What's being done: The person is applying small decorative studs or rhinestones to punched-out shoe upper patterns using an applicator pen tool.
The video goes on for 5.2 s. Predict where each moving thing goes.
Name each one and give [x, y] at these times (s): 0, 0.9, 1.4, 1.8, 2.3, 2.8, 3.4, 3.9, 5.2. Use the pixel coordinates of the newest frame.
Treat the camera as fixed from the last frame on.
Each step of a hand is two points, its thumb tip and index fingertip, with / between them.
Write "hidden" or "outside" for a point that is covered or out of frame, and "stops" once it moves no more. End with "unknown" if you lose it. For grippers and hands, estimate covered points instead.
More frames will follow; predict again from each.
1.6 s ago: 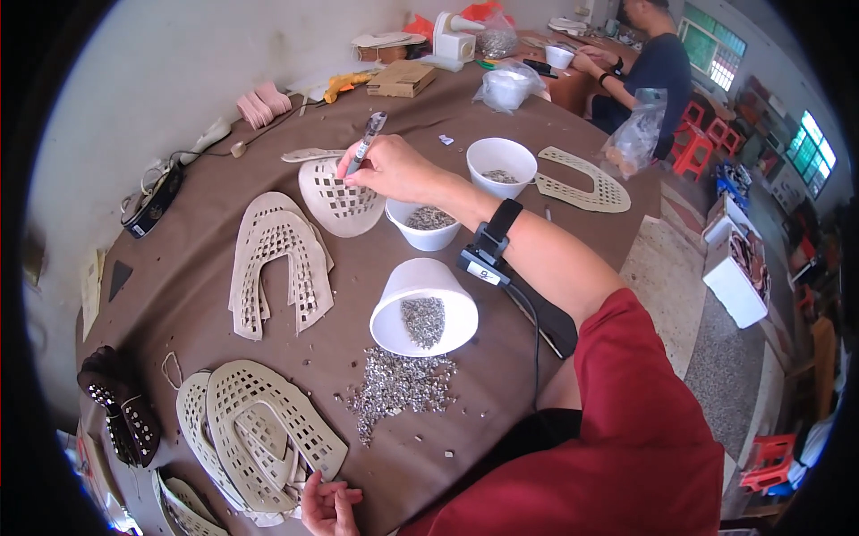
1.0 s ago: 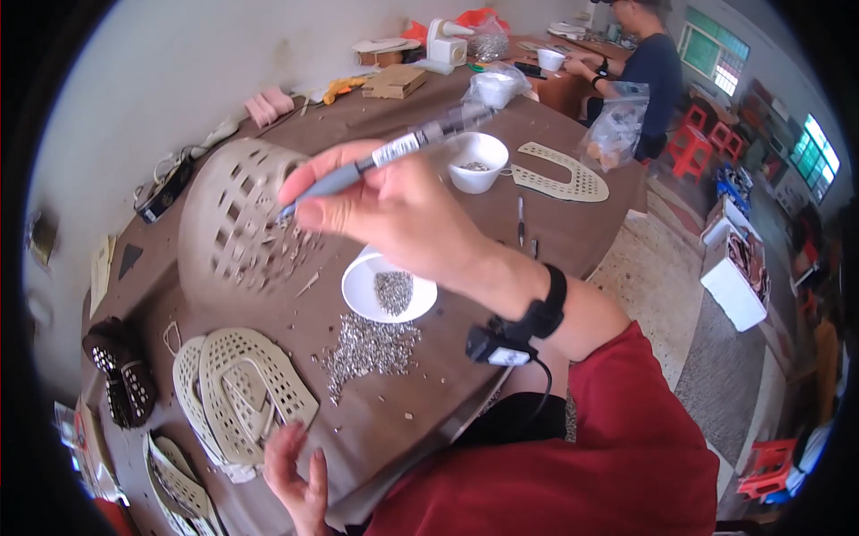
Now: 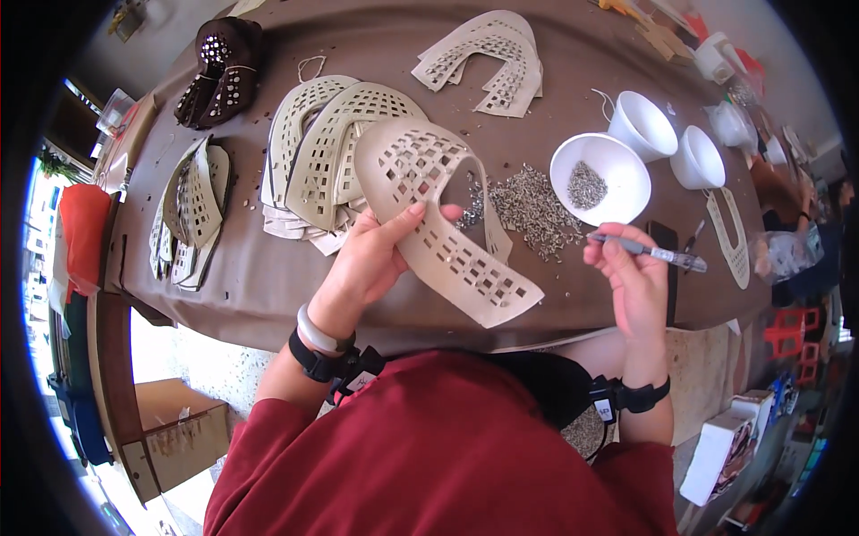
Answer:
grey and clear pen: [647, 251] [622, 268] [633, 276] [657, 261] [596, 262] [567, 191] [487, 230] [577, 303] [540, 209]
beige perforated shoe upper with dark edge: [413, 163] [408, 182] [390, 132] [388, 135] [388, 140] [407, 143] [412, 156] [352, 141] [410, 180]
pale pink perforated backing sheet: [413, 163] [408, 182] [390, 132] [388, 135] [387, 140] [407, 145] [406, 159] [465, 227] [615, 75]
left hand: [415, 201]/[435, 185] [400, 229]/[408, 212] [351, 182]/[346, 139] [411, 235]/[408, 225] [449, 228]/[436, 230] [443, 213]/[444, 213] [388, 180]/[410, 196] [319, 154]/[357, 96] [332, 283]/[348, 180]
right hand: [610, 242]/[602, 225] [577, 264]/[575, 248] [587, 276]/[585, 263] [615, 261]/[614, 244] [544, 259]/[540, 248] [515, 199]/[509, 187] [435, 263]/[425, 248] [524, 320]/[518, 308] [494, 211]/[491, 199]

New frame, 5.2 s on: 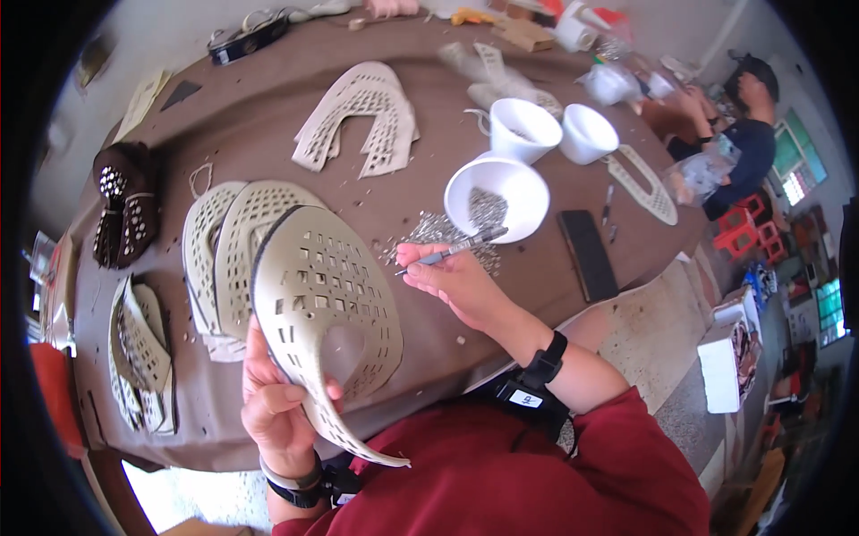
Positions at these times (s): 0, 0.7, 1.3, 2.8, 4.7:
grey and clear pen: [452, 249] [549, 261] [539, 284] [420, 367] [420, 378]
beige perforated shoe upper with dark edge: [322, 275] [336, 268] [321, 272] [336, 276] [341, 266]
left hand: [290, 397]/[267, 293] [318, 372]/[294, 332] [307, 379]/[291, 353] [348, 413]/[343, 376] [357, 408]/[341, 360]
right hand: [411, 269]/[404, 258] [499, 272]/[496, 261] [495, 286]/[492, 275] [383, 395]/[371, 389] [379, 405]/[369, 398]

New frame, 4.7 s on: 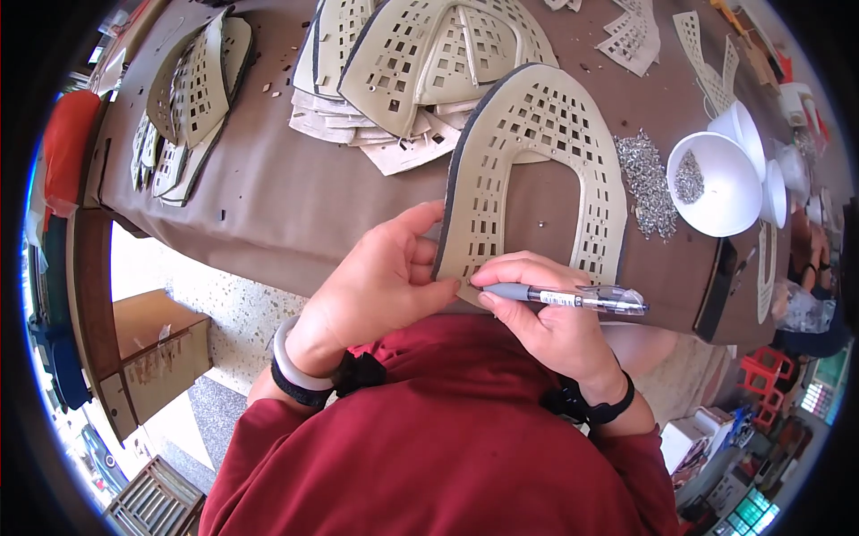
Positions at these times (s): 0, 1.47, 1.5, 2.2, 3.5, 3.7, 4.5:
grey and clear pen: [561, 297] [530, 333] [532, 329] [592, 278] [612, 233] [611, 240] [612, 261]
left hand: [457, 284]/[466, 214] [453, 268]/[454, 212] [452, 265]/[455, 215] [455, 279]/[456, 265] [473, 250]/[477, 223] [473, 251]/[476, 226] [476, 260]/[478, 233]
right hand: [488, 297]/[483, 282] [480, 294]/[477, 278] [480, 294]/[477, 276] [516, 277]/[516, 252] [547, 234]/[547, 221] [549, 237]/[549, 224] [555, 246]/[554, 229]

